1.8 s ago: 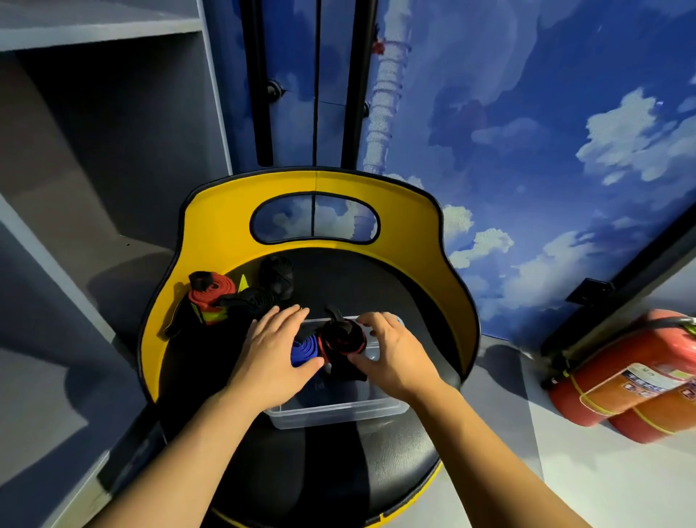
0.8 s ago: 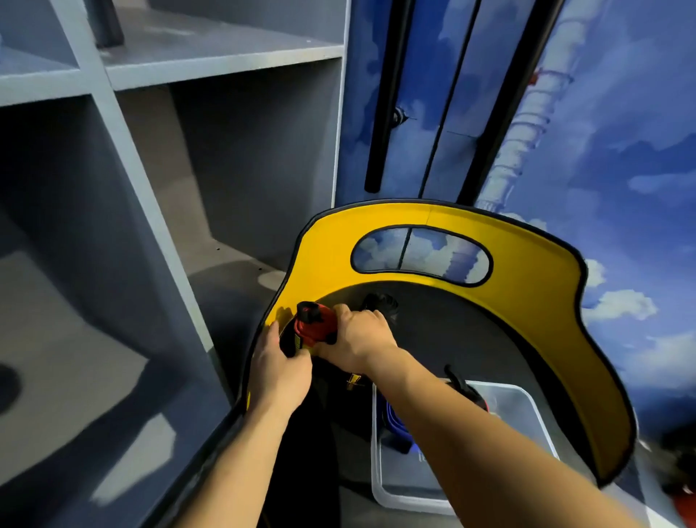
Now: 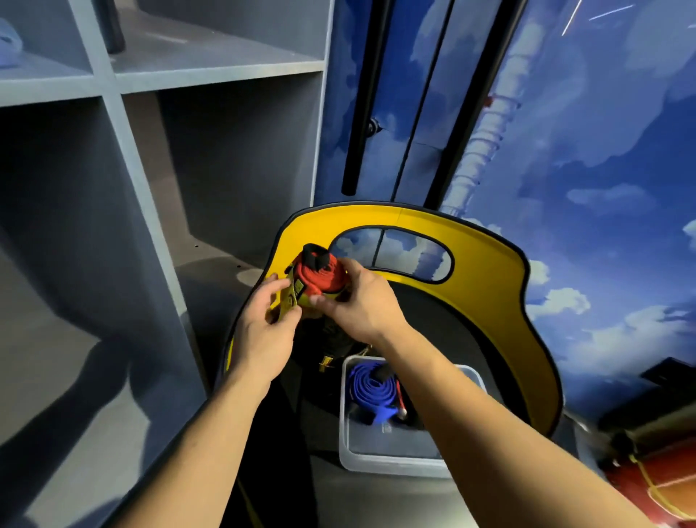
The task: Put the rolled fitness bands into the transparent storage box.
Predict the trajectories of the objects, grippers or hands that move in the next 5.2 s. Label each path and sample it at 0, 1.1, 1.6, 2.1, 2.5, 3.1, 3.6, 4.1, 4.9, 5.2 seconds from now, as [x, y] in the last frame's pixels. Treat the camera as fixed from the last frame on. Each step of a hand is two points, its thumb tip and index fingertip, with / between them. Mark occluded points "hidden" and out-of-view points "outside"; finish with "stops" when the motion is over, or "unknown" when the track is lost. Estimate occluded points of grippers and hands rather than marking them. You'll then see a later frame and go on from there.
red rolled band with yellow label: [320, 279] [486, 403] [479, 411] [476, 413] [474, 425] [472, 424] [471, 428] [476, 425] stops
left hand: [297, 309]/[295, 279] [477, 455]/[463, 397] [462, 455]/[457, 412] [467, 446]/[445, 399] [460, 441]/[447, 403] [453, 447]/[446, 412] [458, 455]/[447, 415] [421, 400]/[428, 389] [308, 363]/[293, 330] [312, 363]/[305, 325]
right hand: [311, 297]/[331, 265] [486, 422]/[491, 378] [471, 426]/[479, 378] [461, 443]/[472, 381] [467, 441]/[471, 394] [460, 446]/[467, 393] [463, 449]/[472, 407] [473, 400]/[472, 380] [341, 356]/[362, 341] [323, 363]/[353, 329]

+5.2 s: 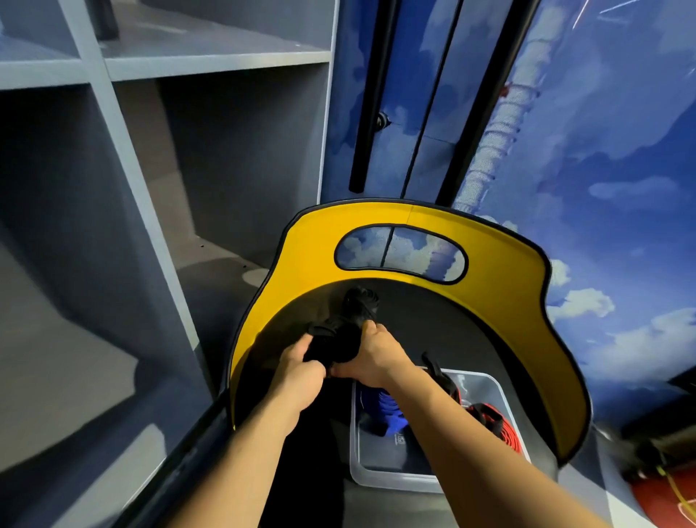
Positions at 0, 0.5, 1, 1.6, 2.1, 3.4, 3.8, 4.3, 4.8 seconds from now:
large black rolled band: [333, 342] [313, 325] [385, 348] [430, 425] [424, 416] [409, 440] [412, 442] [402, 443] [399, 439]
left hand: [319, 369]/[311, 328] [302, 352]/[303, 324] [338, 354]/[357, 334] [404, 441]/[402, 419] [383, 424]/[397, 412] [378, 445]/[398, 389] [407, 475]/[400, 393] [398, 471]/[398, 394] [418, 482]/[399, 398]
right hand: [331, 369]/[362, 333] [302, 354]/[333, 316] [385, 391]/[399, 315] [412, 471]/[439, 377] [409, 450]/[434, 376] [415, 485]/[410, 395] [415, 485]/[424, 405] [406, 490]/[408, 404] [449, 458]/[441, 439]

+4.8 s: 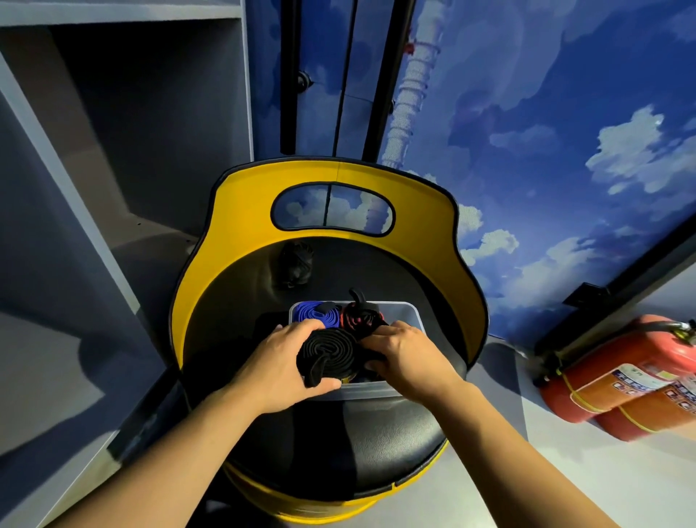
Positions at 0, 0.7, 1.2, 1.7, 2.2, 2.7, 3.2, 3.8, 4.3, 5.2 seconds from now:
left hand: [341, 383]/[326, 323] [342, 380]/[320, 325] [338, 375]/[329, 324] [342, 384]/[331, 323] [342, 378]/[328, 330] [323, 373]/[318, 344] [316, 369]/[322, 341] [313, 363]/[321, 341] [318, 361]/[325, 336] [333, 368]/[330, 339]
right hand: [370, 366]/[365, 354] [354, 374]/[363, 363] [366, 378]/[367, 357] [369, 372]/[367, 365] [367, 372]/[362, 363] [339, 380]/[342, 345] [342, 372]/[344, 340] [353, 374]/[349, 341] [360, 369]/[347, 337] [341, 353]/[359, 341]

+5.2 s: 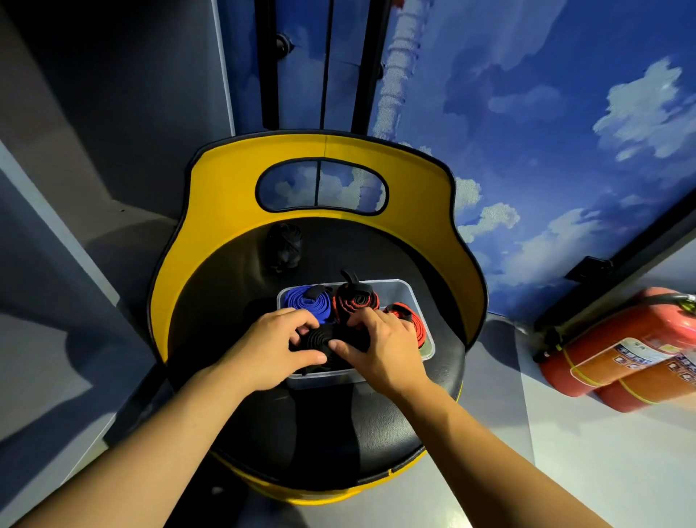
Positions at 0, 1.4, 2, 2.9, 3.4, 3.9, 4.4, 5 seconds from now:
large black rolled band: [322, 343] [334, 341] [332, 341] [354, 354] stops
small black rolled band: [283, 247] [283, 247] [283, 247] [285, 238] [346, 202] [428, 265] [424, 274] [408, 282]
left hand: [324, 356]/[320, 326] [329, 368]/[335, 342] [323, 344]/[327, 327] [280, 247]/[264, 231] [322, 215]/[324, 187] [383, 288]/[388, 273] [385, 306]/[388, 296] [383, 309]/[387, 308]
right hand: [331, 341]/[350, 327] [366, 368]/[358, 340] [366, 361]/[356, 336] [295, 255]/[300, 239] [339, 215]/[355, 192] [410, 277]/[425, 246] [408, 279]/[418, 253] [394, 290]/[401, 258]

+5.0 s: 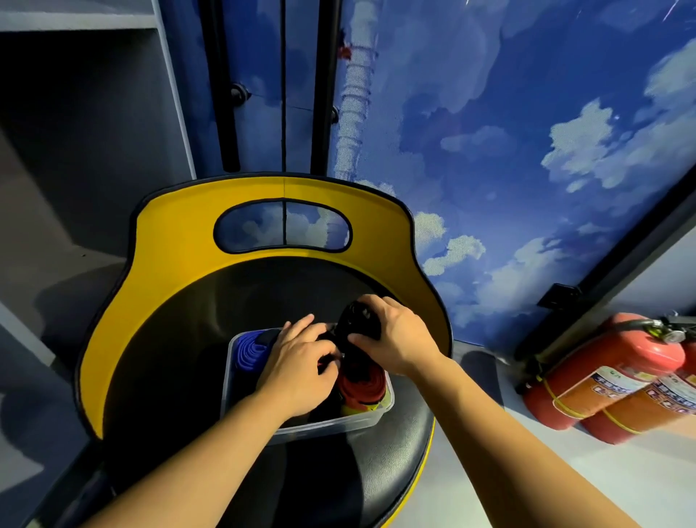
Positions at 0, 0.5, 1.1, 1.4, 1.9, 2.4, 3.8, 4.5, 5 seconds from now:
small black rolled band: [360, 328] [355, 327] [348, 333] [349, 335] [348, 339] [335, 343] stops
left hand: [339, 356]/[345, 354] [326, 360]/[337, 346] [325, 358]/[343, 352] [324, 357]/[346, 353] [326, 359]/[339, 347] [325, 363]/[323, 317] [306, 355]/[301, 318] [296, 367]/[282, 323] [298, 363]/[290, 320]
right hand: [351, 334]/[358, 300] [346, 329]/[369, 308] [332, 338]/[356, 313] [352, 347]/[353, 312] [350, 340]/[351, 317] [335, 371]/[353, 328] [324, 351]/[336, 317] [315, 367]/[315, 331] [312, 362]/[313, 327]

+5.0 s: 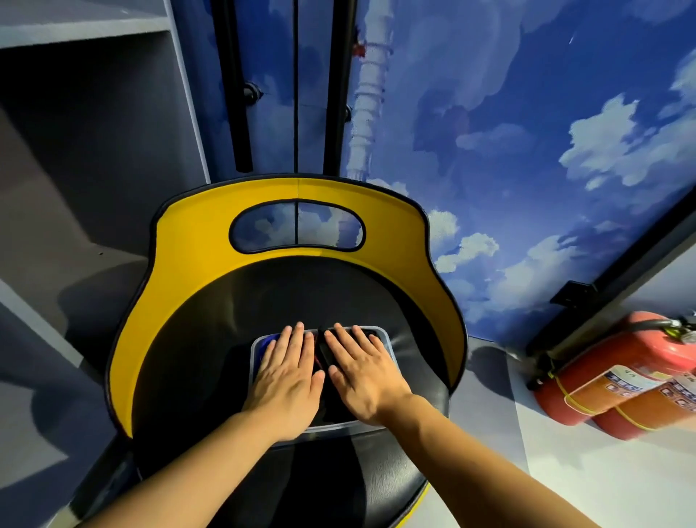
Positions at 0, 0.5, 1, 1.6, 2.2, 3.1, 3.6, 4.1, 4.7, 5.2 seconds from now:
transparent storage box: [324, 384] [324, 384] [324, 384] [324, 384] [324, 387] [312, 363] [296, 375] [296, 375] hidden hidden
left hand: [317, 367]/[306, 323] [319, 372]/[313, 329] [322, 384]/[321, 336] [322, 374]/[319, 335] [248, 400]/[241, 384] [235, 377]/[231, 362] [152, 464]/[156, 425] unknown
right hand: [330, 366]/[329, 329] [334, 367]/[330, 331] [331, 382]/[328, 338] [325, 376]/[328, 336] [402, 386]/[393, 376] [376, 373]/[372, 371] [266, 462]/[280, 409] unknown

